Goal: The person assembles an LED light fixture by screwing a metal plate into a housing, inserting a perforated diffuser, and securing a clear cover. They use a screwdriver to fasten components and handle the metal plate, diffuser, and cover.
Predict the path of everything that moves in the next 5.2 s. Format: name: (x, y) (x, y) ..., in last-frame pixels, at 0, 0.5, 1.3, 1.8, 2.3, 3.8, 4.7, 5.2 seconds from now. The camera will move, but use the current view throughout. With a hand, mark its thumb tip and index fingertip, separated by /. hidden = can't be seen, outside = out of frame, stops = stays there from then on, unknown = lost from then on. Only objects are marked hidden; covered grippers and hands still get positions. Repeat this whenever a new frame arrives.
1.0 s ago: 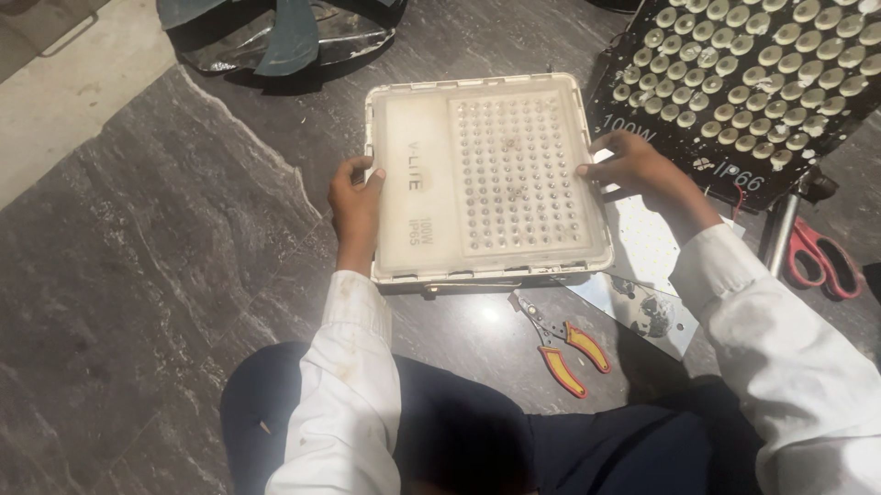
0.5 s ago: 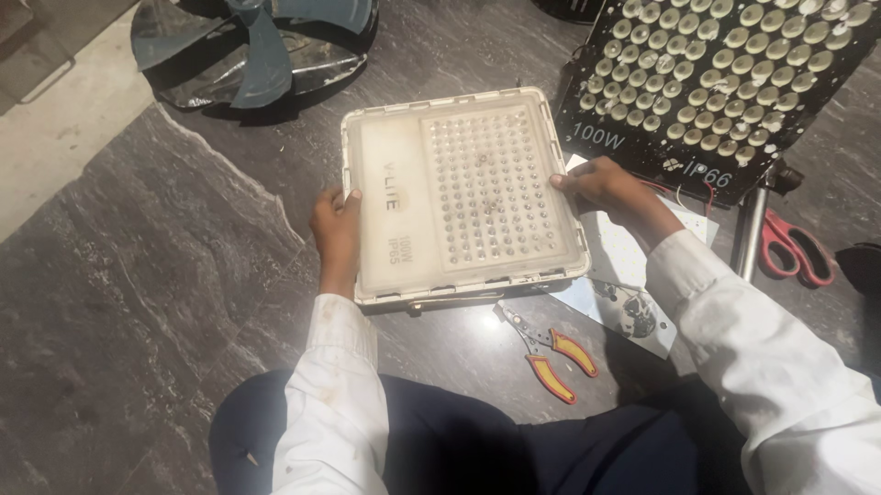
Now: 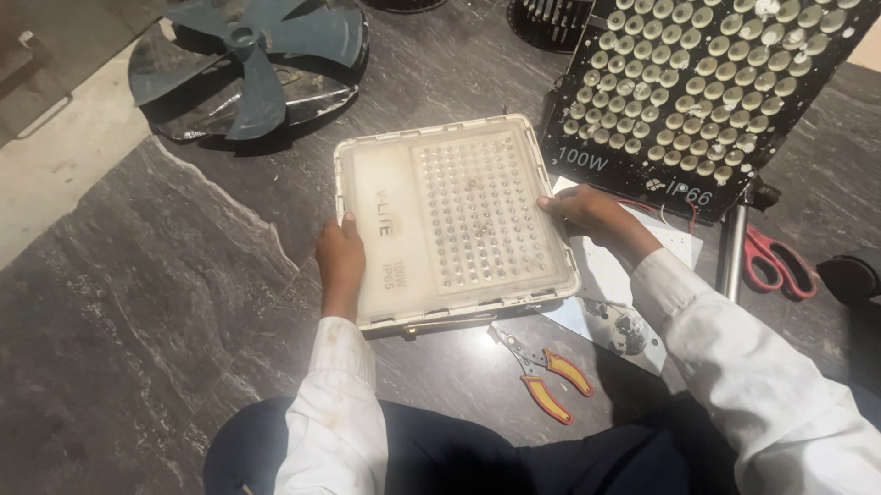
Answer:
left hand: (348, 209)/(344, 219) (355, 208)/(348, 221) (357, 222)/(352, 236) (355, 220)/(351, 232) (359, 217)/(364, 243) (358, 213)/(365, 224) (355, 205)/(360, 237) (333, 193)/(362, 195)
right hand: (536, 200)/(540, 210) (529, 162)/(542, 179) (539, 153)/(550, 177) (520, 169)/(547, 153) (537, 159)/(551, 185) (546, 193)/(555, 210) (536, 198)/(553, 211) (538, 198)/(537, 217)

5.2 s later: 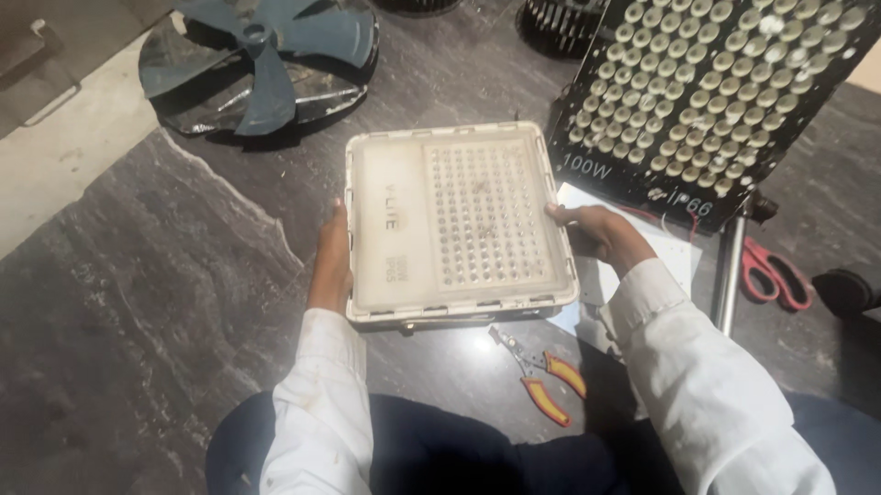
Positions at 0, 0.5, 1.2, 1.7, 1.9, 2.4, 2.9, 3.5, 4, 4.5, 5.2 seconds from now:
white V-LITE floodlight with clear cover: (457, 223) (458, 211) (464, 209) (462, 208) (462, 209) (453, 209) (421, 217) (411, 216) (435, 195) (452, 176) (312, 231)
metal plate with white LED board: (622, 272) (622, 272) (622, 272) (622, 272) (622, 272) (622, 272) (622, 272) (607, 268) (592, 279) (604, 267) (643, 198)
left hand: (337, 191)/(365, 194) (349, 202)/(363, 201) (375, 210)/(376, 213) (378, 215)/(372, 212) (378, 214)/(375, 213) (364, 213)/(340, 211) (339, 205)/(313, 220) (307, 224)/(302, 220) (373, 237)/(333, 220) (412, 228)/(377, 207) (188, 261)/(184, 262)
right hand: (540, 203)/(539, 221) (547, 193)/(560, 206) (555, 187)/(567, 202) (553, 184)/(565, 202) (553, 186)/(565, 201) (538, 190)/(537, 207) (509, 201)/(499, 215) (571, 241)/(604, 206) (589, 260)/(638, 219) (622, 248)/(661, 238) (666, 179)/(692, 174)

